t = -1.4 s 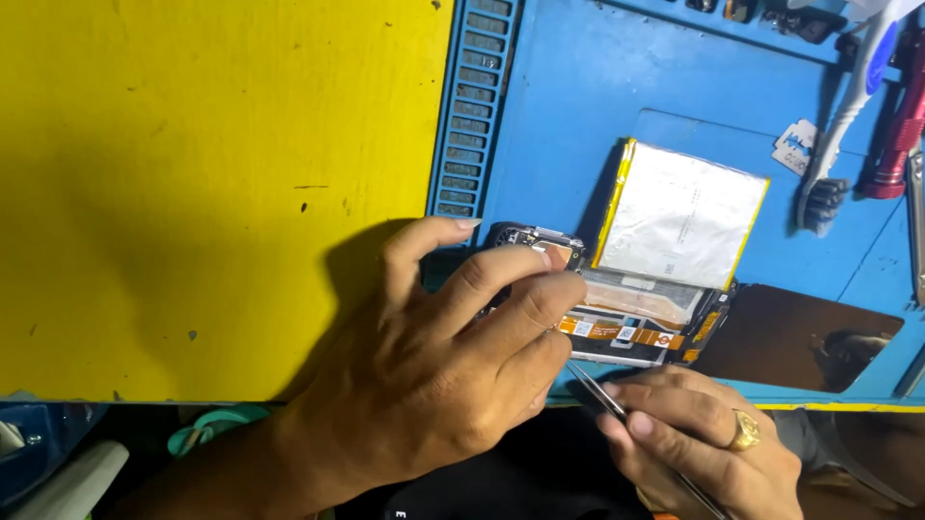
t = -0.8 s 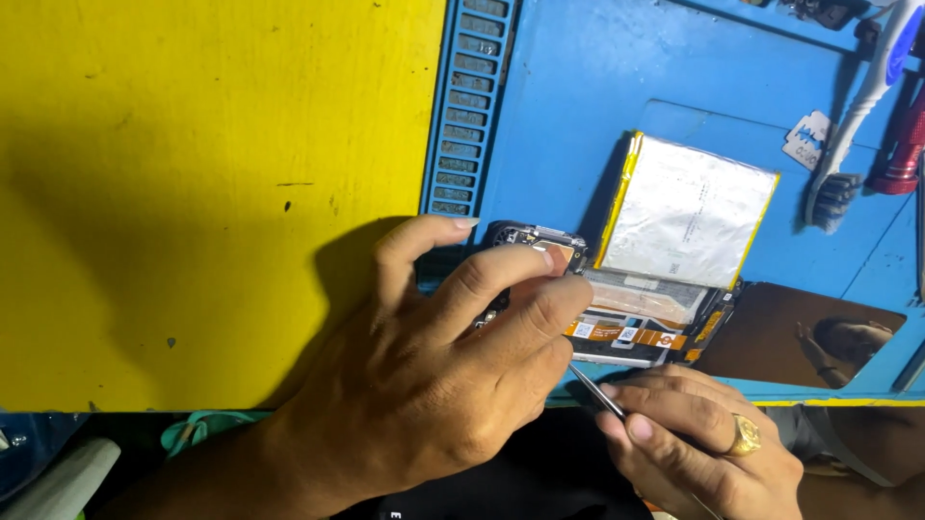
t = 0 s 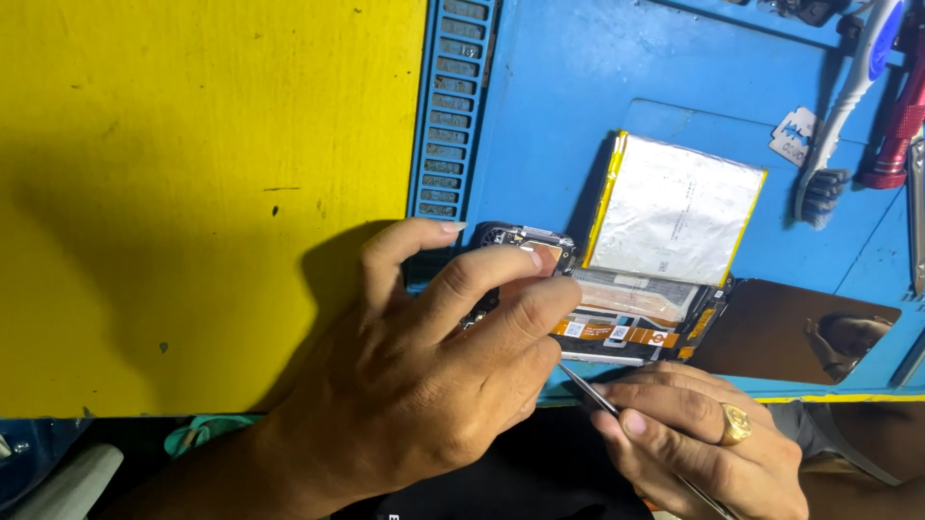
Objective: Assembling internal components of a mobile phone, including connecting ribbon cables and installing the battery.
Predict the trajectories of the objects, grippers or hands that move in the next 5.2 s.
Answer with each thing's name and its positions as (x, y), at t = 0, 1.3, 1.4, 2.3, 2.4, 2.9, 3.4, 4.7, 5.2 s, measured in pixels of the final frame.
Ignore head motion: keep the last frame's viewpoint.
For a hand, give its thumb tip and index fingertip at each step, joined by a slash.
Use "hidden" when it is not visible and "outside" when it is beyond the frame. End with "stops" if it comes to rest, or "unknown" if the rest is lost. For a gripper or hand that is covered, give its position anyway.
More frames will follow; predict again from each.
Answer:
metal tweezers: (646, 441) (655, 443) (656, 444) (667, 448) (664, 449) (660, 448) (655, 452) (715, 486) (727, 479)
opened phone chassis: (596, 305) (603, 305) (604, 306) (620, 313) (619, 316) (627, 318) (634, 327) (653, 320) (616, 303)
left hand: (559, 317)/(550, 325) (567, 323)/(543, 345) (565, 326)/(538, 352) (551, 367)/(559, 372) (530, 351)/(532, 351) (543, 312)/(534, 347) (547, 314)/(565, 335) (565, 341)/(570, 345) (529, 332)/(550, 337)
right hand: (595, 420)/(621, 412) (599, 420)/(630, 416) (598, 421)/(629, 412) (604, 419)/(643, 413) (602, 418)/(637, 415) (599, 419)/(635, 414) (598, 425)/(635, 419) (640, 439)/(682, 437) (662, 447)/(697, 437)

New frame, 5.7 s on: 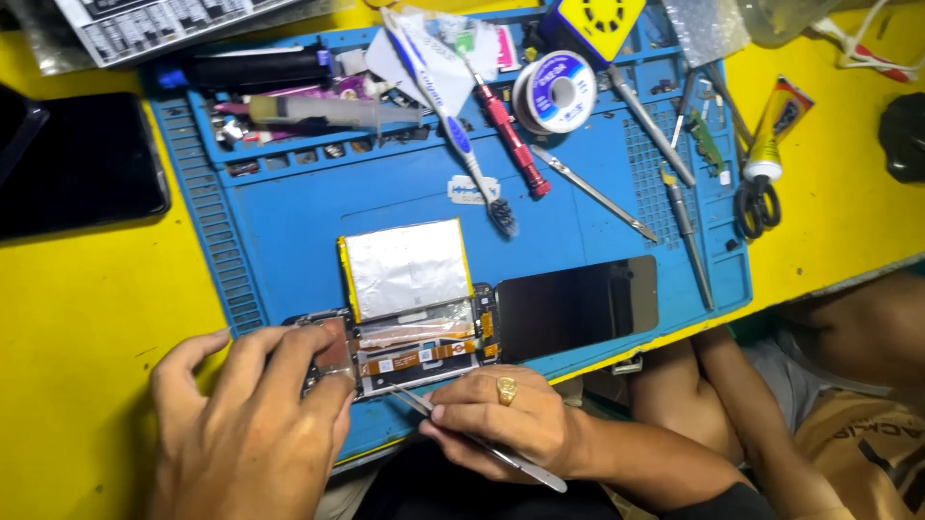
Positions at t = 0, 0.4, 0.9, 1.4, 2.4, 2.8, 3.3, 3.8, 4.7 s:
metal tweezers: (477, 439) (472, 446) (473, 457) (470, 452) (430, 454) (424, 450) (416, 455) (415, 457) (447, 448)
opened phone chassis: (393, 347) (392, 349) (382, 356) (383, 355) (346, 363) (331, 358) (331, 356) (332, 355) (367, 353)
left hand: (335, 387)/(341, 388) (330, 401)/(335, 403) (324, 404)/(334, 409) (322, 397)/(332, 400) (296, 379)/(313, 375) (288, 374)/(300, 352) (293, 373)/(295, 340) (287, 368)/(301, 349) (324, 401)/(341, 383)
right hand: (423, 432)/(434, 414) (425, 438)/(432, 420) (420, 437)/(431, 421) (423, 434)/(434, 420) (397, 440)/(395, 425) (399, 439)/(397, 419) (398, 443)/(390, 424) (395, 440)/(387, 423) (420, 434)/(429, 424)

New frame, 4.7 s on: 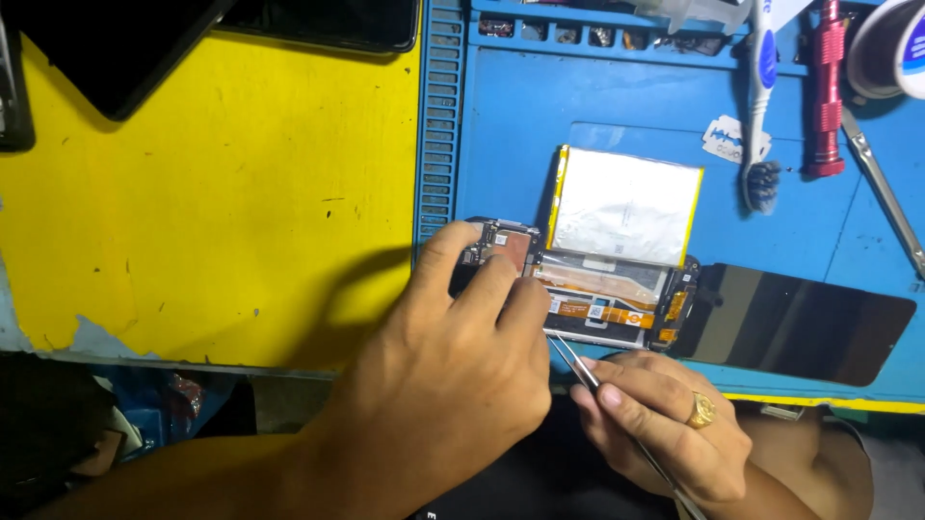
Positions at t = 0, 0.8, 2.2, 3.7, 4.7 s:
metal tweezers: (624, 426) outside hidden (913, 250) (913, 250)
phone display panel with ribbon cable: (795, 324) (795, 324) (734, 242) (735, 153) (735, 153)
opened phone chassis: (578, 289) (586, 293) (547, 306) (529, 297) (526, 295)
left hand: (520, 323)/(529, 309) (541, 344)/(551, 306) (472, 346)/(482, 246) (477, 335)/(453, 237) (471, 331)/(450, 238)
right hand: (578, 394)/(600, 390) outside/(840, 472) (804, 297)/(795, 210) unknown

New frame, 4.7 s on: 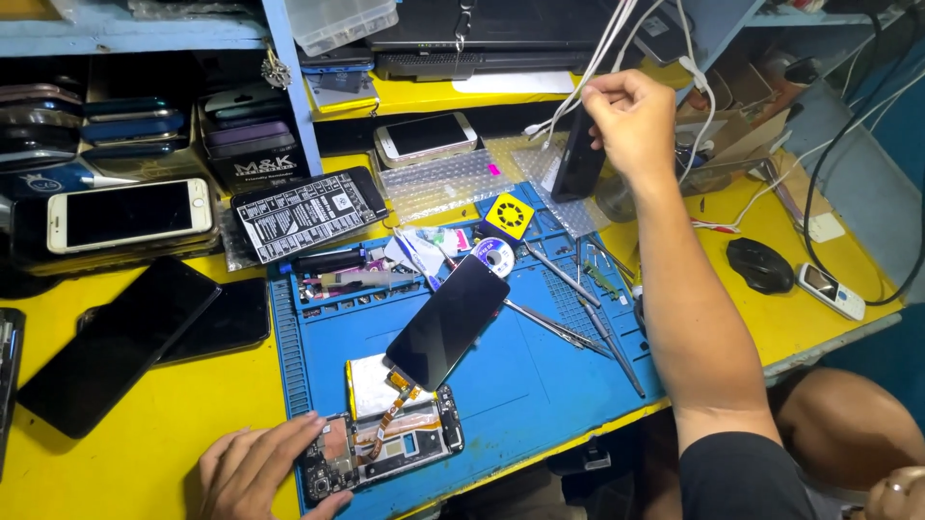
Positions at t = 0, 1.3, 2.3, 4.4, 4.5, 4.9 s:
white charging cable: (624, 51) outside (738, 96) (539, 181) (486, 157) (548, 277)
opened phone chassis: (380, 443) (392, 419) (382, 450) hidden (353, 460) (397, 443)
left hand: (353, 488)/(319, 424) (340, 465)/(332, 413) (354, 496)/(321, 433) unknown
right hand: (585, 91)/(582, 93) outside (738, 117)/(720, 71) (596, 367)/(589, 372) (581, 375)/(565, 370) (550, 378)/(539, 379)

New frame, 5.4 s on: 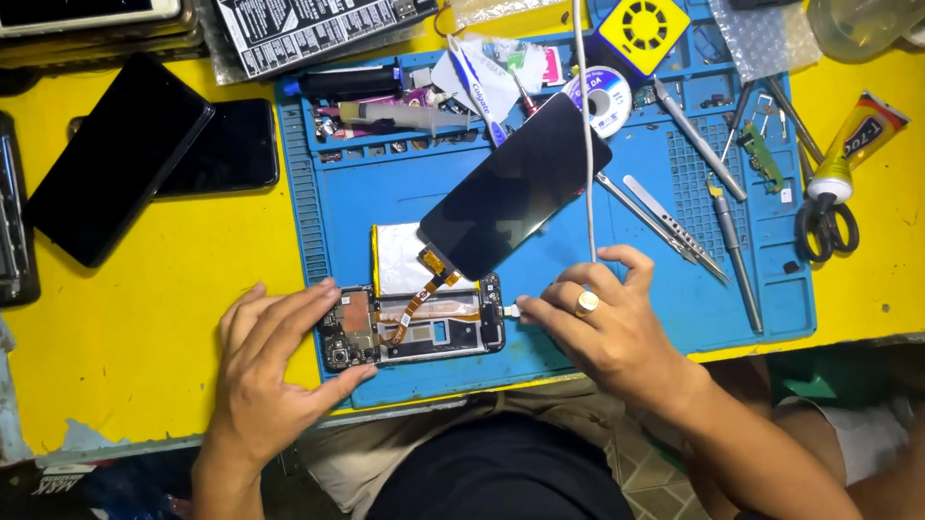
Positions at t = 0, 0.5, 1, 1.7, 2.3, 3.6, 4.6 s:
white charging cable: (588, 152) (586, 140) (571, 95) (560, 58) (564, 69) (579, 91) (564, 66)
opened phone chassis: (412, 322) (414, 323) (410, 324) (409, 320) (414, 318) (437, 312) (418, 322)
left hand: (372, 371)/(335, 297) (371, 371)/(333, 295) (372, 365)/(333, 300) (373, 370)/(333, 294) (370, 368)/(329, 297) (367, 372)/(342, 321) (372, 373)/(370, 345)
right hand: (525, 307)/(524, 302) (520, 303)/(514, 301) (528, 298)/(518, 300) (503, 313)/(507, 303) (498, 309)/(499, 305) (496, 319)/(490, 309) (498, 324)/(500, 307)

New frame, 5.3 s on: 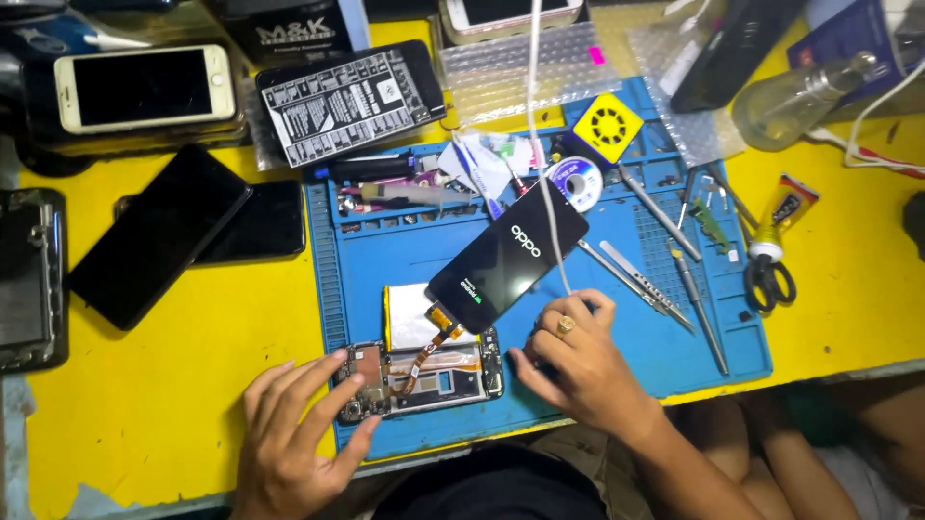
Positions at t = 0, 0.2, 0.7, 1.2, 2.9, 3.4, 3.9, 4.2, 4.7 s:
white charging cable: (542, 173) (508, 189) (546, 189) (530, 221) stops
left hand: (377, 419)/(359, 379) (350, 397)/(337, 374) (321, 406)/(315, 401) (320, 409)/(316, 407) unknown
right hand: (508, 352)/(538, 359) (509, 349)/(542, 357) (623, 290)/(632, 311) (606, 295)/(621, 321) (588, 349)/(603, 367) (606, 294)/(614, 317) (612, 320)/(616, 346) (601, 326)/(609, 348) (479, 499)/(486, 465)

